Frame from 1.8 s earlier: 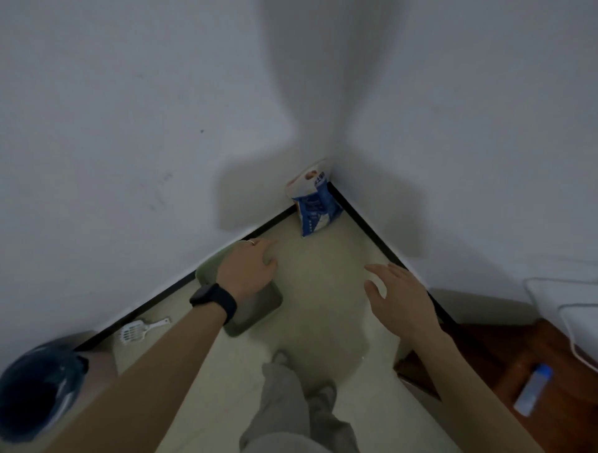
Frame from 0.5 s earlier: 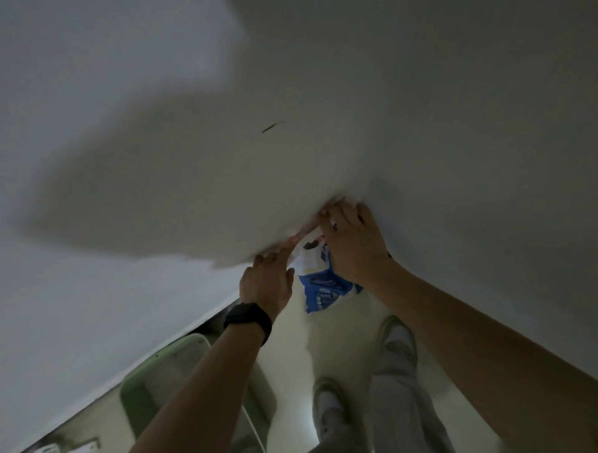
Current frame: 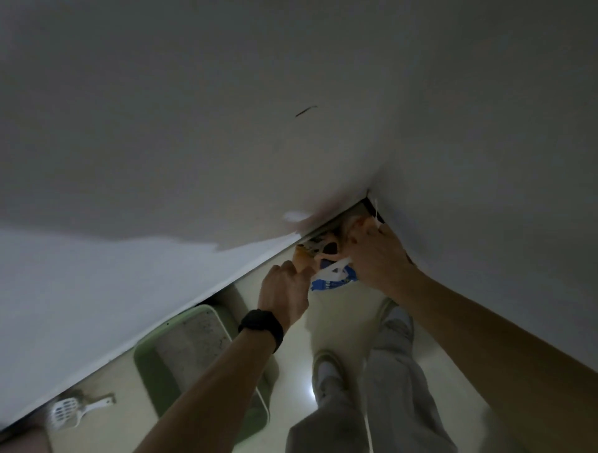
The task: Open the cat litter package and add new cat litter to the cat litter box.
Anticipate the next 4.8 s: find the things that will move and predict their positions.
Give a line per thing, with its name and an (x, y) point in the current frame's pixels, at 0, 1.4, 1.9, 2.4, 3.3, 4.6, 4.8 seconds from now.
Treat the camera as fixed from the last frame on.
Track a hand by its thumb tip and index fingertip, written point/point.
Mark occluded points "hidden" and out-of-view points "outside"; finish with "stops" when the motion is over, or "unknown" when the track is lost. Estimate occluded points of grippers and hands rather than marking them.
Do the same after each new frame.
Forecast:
orange, blue and white cat litter bag: (331, 257) outside outside outside outside outside outside

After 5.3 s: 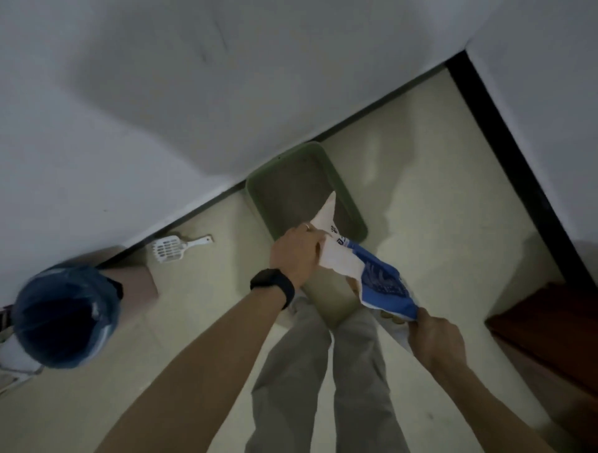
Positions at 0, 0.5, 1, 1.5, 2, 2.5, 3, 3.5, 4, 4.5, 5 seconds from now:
orange, blue and white cat litter bag: (364, 275) (361, 260) (353, 267) (361, 284) (371, 287) (350, 292) (369, 299) (353, 293) (344, 269) (353, 282) (395, 299)
left hand: (318, 241)/(325, 233) (309, 237)/(312, 227) (301, 223)/(296, 223) (313, 240)/(307, 245) (322, 246)/(318, 253) (294, 254)/(287, 263) (319, 254)/(315, 262) (301, 253)/(296, 260) (300, 245)/(312, 239) (332, 284)/(343, 278) (397, 310)/(393, 302)
right hand: (421, 336)/(423, 334) (403, 309)/(407, 311) (381, 291)/(389, 306) (388, 315)/(395, 325) (398, 321)/(403, 334) (381, 316)/(384, 325) (395, 332)/(401, 345) (390, 322)/(392, 333) (382, 307)/(383, 312) (391, 328)/(397, 318) (415, 325)/(427, 300)

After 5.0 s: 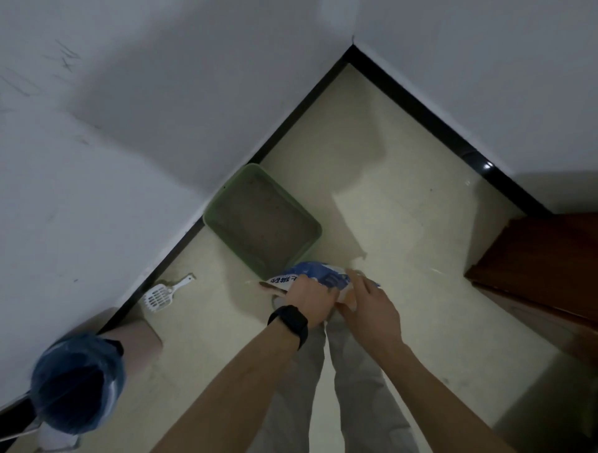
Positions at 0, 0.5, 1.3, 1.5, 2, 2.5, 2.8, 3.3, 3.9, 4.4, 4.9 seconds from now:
orange, blue and white cat litter bag: (320, 279) (341, 272) (345, 247) (348, 238) (361, 171) (358, 117) (352, 108) (338, 96) (340, 92) (343, 80) (343, 80)
left hand: (323, 288)/(324, 283) (323, 300)/(309, 271) (306, 250)/(297, 252) (309, 226)/(296, 228) (336, 129)/(335, 138) (339, 61)/(335, 69) (331, 56)/(328, 63) (310, 38)/(303, 38) (326, 70)/(323, 34) (326, 85)/(314, 63) (258, 185)/(243, 166)
right hand: (339, 297)/(347, 272) (361, 324)/(357, 315) (410, 251)/(402, 250) (408, 233)/(401, 235) (441, 110)/(436, 106) (422, 31)/(420, 42) (404, 17)/(404, 24) outside/(374, 5) (362, 57)/(353, 33) (368, 53)/(356, 29) (324, 152)/(308, 128)

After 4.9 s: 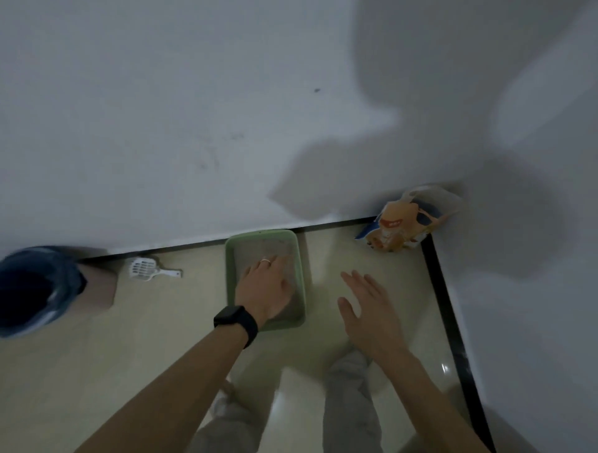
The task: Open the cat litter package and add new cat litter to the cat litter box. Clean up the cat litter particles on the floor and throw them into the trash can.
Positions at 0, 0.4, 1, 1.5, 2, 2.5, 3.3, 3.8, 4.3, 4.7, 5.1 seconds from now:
left hand: (284, 278)/(285, 256) (79, 368)/(89, 326) (8, 412)/(24, 375) (118, 360)/(119, 341) (182, 331)/(176, 310) (187, 295)/(185, 279) (193, 287)/(195, 274) (191, 282)/(190, 268) stops
right hand: (342, 297)/(344, 271) (138, 419)/(155, 366) (59, 419)/(84, 380) (159, 369)/(174, 351) (204, 321)/(218, 308) (198, 313)/(209, 298) (201, 291)/(209, 281) (199, 273)/(209, 261) (199, 281)/(205, 269) (204, 263)/(214, 252) (198, 268)/(200, 256)

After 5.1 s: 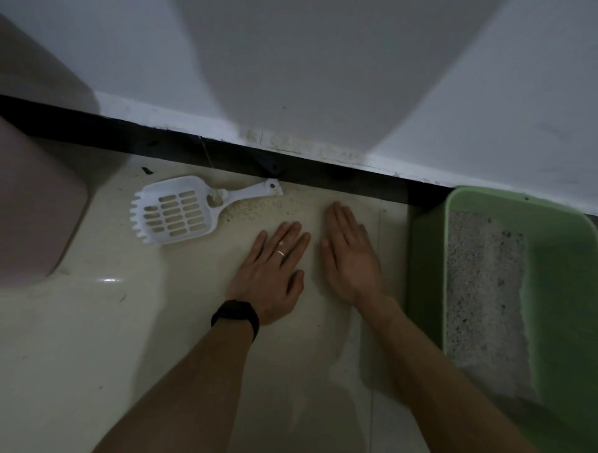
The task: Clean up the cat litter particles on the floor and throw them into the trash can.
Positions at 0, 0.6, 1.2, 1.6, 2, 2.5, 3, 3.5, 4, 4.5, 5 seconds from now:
left hand: (300, 269)/(302, 232) (298, 269)/(303, 233) (299, 304)/(304, 264) (313, 295)/(321, 259) (306, 357)/(319, 320) (305, 349)/(311, 305) (261, 398)/(267, 347) (303, 357)/(311, 314) (286, 371)/(296, 321) (294, 442)/(310, 388) (278, 428)/(289, 365)
right hand: (327, 240)/(333, 211) (317, 282)/(324, 248) (316, 362)/(320, 323) (331, 315)/(343, 281) (356, 340)/(381, 313) (347, 336)/(365, 305) (322, 338)/(338, 302) (333, 408)/(357, 367) (341, 405)/(370, 370) outside outside/(338, 417)

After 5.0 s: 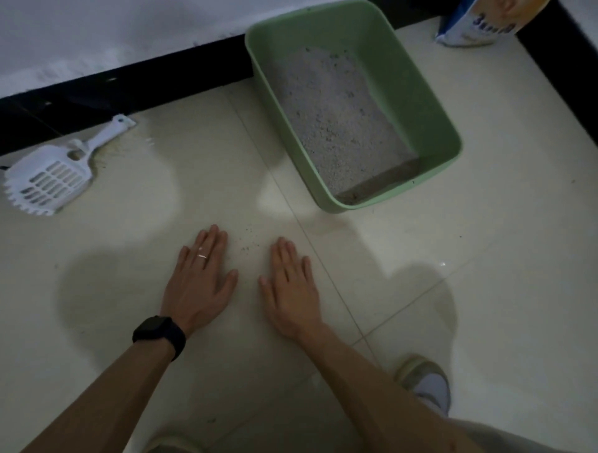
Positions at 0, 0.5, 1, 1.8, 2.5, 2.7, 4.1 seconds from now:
left hand: (235, 269)/(222, 231) (252, 262)/(239, 226) (325, 261)/(328, 233) (265, 244)/(259, 212) (269, 317)/(241, 260) (266, 307)/(249, 256) (249, 290)/(238, 258)
right hand: (267, 275)/(280, 244) (297, 265)/(306, 233) (448, 227)/(473, 222) (373, 252)/(393, 232) (266, 290)/(269, 257) (285, 244)/(295, 216) (256, 250)/(251, 221)

